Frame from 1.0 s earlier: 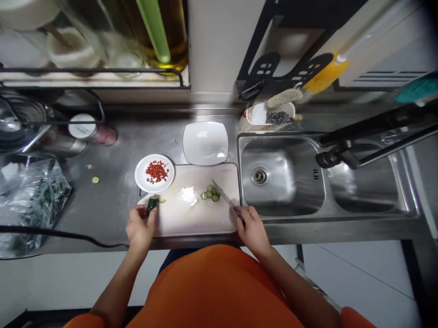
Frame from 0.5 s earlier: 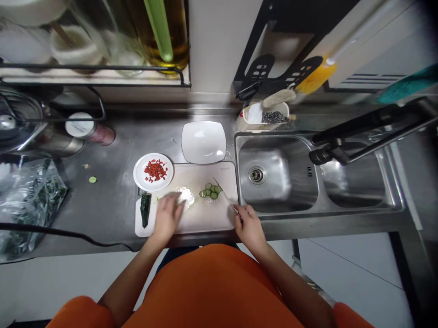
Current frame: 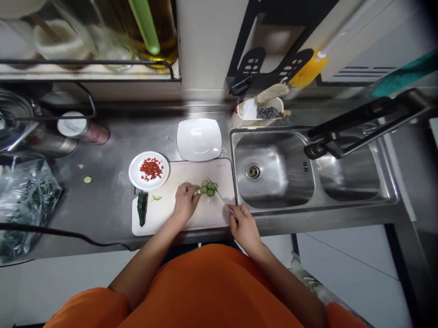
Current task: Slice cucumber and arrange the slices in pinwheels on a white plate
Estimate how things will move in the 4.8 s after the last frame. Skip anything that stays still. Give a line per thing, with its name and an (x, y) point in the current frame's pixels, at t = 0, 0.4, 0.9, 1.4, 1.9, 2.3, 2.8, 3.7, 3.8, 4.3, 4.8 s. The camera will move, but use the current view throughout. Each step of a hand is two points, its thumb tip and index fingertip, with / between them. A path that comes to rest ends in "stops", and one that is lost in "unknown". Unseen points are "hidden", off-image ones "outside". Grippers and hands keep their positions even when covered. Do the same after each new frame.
kitchen knife: (222, 200) (219, 201) (207, 206) (204, 206) (204, 205) (203, 206) (211, 212) stops
round cucumber slice: (199, 191) (199, 191) (189, 189) (189, 189) (189, 189) (190, 189) (190, 190) (176, 178) stops
left hand: (198, 193)/(199, 187) (198, 192)/(198, 193) (186, 190)/(185, 185) (187, 193)/(187, 187) (187, 192)/(188, 187) (187, 192)/(188, 187) (186, 190)/(188, 190) (204, 184)/(209, 178) (204, 184)/(209, 180) (204, 179)/(205, 180) (203, 181)/(203, 183)
right hand: (233, 214)/(226, 205) (229, 213)/(223, 206) (220, 219)/(213, 212) (217, 220)/(211, 215) (216, 219)/(210, 215) (215, 218)/(209, 217) (228, 229)/(219, 226) stops

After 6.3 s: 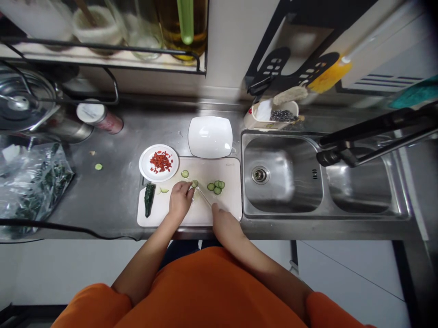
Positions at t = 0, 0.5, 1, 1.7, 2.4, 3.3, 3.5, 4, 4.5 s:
kitchen knife: (209, 200) (208, 200) (214, 206) (216, 207) (217, 208) (222, 211) (222, 211) (220, 208) (213, 205)
round cucumber slice: (195, 183) (195, 183) (195, 183) (196, 184) hidden (185, 174) stops
round cucumber slice: (211, 187) (211, 187) (211, 187) (211, 187) (211, 187) (210, 190) (210, 190) (197, 186) (197, 186)
left hand: (193, 187)/(193, 182) (193, 187)/(193, 182) (191, 185)/(193, 182) (192, 181)/(193, 182) (195, 177)/(197, 170) (210, 190)/(211, 189) (210, 189)/(207, 191) (196, 190)/(196, 183) (196, 190)/(195, 184)
right hand: (221, 216)/(215, 211) (220, 215)/(213, 211) (229, 224)/(220, 218) (232, 227)/(223, 222) (234, 228)/(225, 223) (239, 231)/(230, 227) (240, 232)/(230, 227) (236, 229)/(227, 223) (226, 220)/(219, 215)

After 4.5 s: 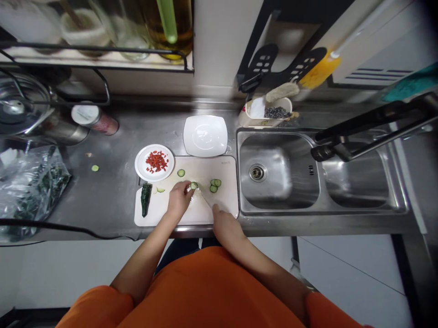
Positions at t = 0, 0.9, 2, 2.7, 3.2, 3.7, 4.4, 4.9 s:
round cucumber slice: (194, 185) (193, 185) hidden (181, 172) stops
round cucumber slice: (218, 182) (218, 182) (218, 182) (217, 182) (193, 186) (192, 186) (192, 186) (188, 180)
left hand: (192, 189)/(191, 183) (191, 189)/(192, 184) (200, 175)/(202, 170) (215, 181)/(215, 181) (190, 187)/(191, 183) (191, 189)/(190, 183) (190, 189)/(190, 184) (186, 180)/(187, 182)
right hand: (221, 217)/(215, 212) (218, 216)/(210, 212) (229, 226)/(220, 221) (229, 226)/(221, 220) (229, 225)/(220, 214) (218, 218)/(212, 210) (217, 217)/(210, 211) (228, 228)/(219, 219)

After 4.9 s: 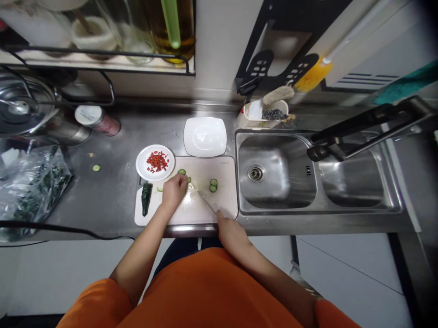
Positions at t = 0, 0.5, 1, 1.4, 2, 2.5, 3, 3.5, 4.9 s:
round cucumber slice: (188, 179) (185, 176) (182, 172) (182, 172) (182, 172) (182, 172) (182, 172) (182, 172) hidden
round cucumber slice: (214, 182) (214, 182) (215, 182) (204, 181) (194, 186) (195, 186) (195, 185) (195, 185) (182, 172)
left hand: (187, 180)/(187, 182) (189, 171)/(192, 169) (213, 182)/(214, 179) (202, 180)/(202, 180) (193, 188)/(191, 182) (192, 189)/(194, 183) (192, 188)/(193, 183) (192, 188)/(193, 184) (212, 187)/(215, 186)
right hand: (228, 226)/(219, 218) (227, 226)/(218, 219) (226, 225)/(218, 218) (226, 226)/(218, 217) (228, 223)/(220, 215) (224, 219)/(217, 212) (221, 216)/(214, 211) (218, 214)/(211, 211) (227, 225)/(218, 218)

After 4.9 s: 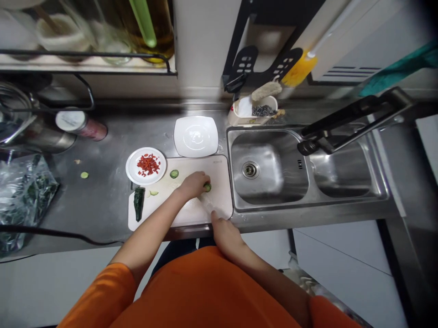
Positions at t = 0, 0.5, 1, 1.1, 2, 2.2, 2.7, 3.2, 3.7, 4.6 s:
kitchen knife: (208, 206) (208, 206) (208, 206) (208, 206) (208, 205) (208, 205) (208, 204) (202, 203) stops
round cucumber slice: (207, 187) (207, 187) (207, 188) (206, 188) (206, 179) (194, 179) (188, 185) stops
left hand: (205, 187)/(209, 186) (205, 187)/(209, 183) (204, 186)/(210, 185) (204, 187)/(209, 186) (205, 178)/(204, 178) (194, 179)/(193, 179) (186, 191)/(187, 183) stops
right hand: (221, 224)/(213, 218) (222, 224)/(214, 219) (222, 224)/(214, 218) (222, 225)/(214, 218) (224, 225)/(214, 217) (224, 225)/(215, 217) (224, 223)/(215, 215) (215, 217)/(209, 210) stops

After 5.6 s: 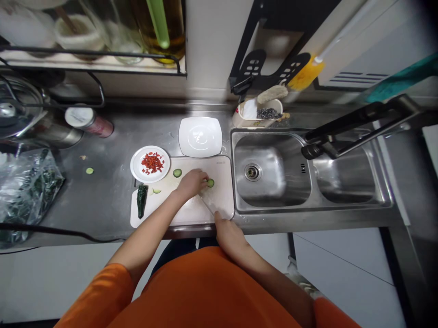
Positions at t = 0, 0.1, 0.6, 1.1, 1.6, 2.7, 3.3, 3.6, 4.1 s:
kitchen knife: (211, 207) (211, 207) (211, 206) (211, 206) (210, 202) (205, 199) (206, 200) (210, 205) (211, 205)
round cucumber slice: (210, 182) (210, 182) (210, 182) (193, 183) (192, 184) (193, 184) (193, 184) (194, 184) hidden
left hand: (205, 180)/(207, 179) (209, 182)/(209, 182) (209, 183)/(210, 183) (190, 183)/(191, 181) (190, 188)/(193, 182) (190, 188)/(191, 182) (189, 187)/(191, 182) (192, 185)/(193, 186) (174, 172)/(176, 170)
right hand: (225, 226)/(216, 218) (225, 226)/(216, 217) (225, 227)/(216, 219) (226, 227)/(217, 219) (226, 221)/(218, 214) (219, 213)/(212, 209) (219, 216)/(212, 211) (226, 224)/(217, 216) (227, 225)/(218, 216)

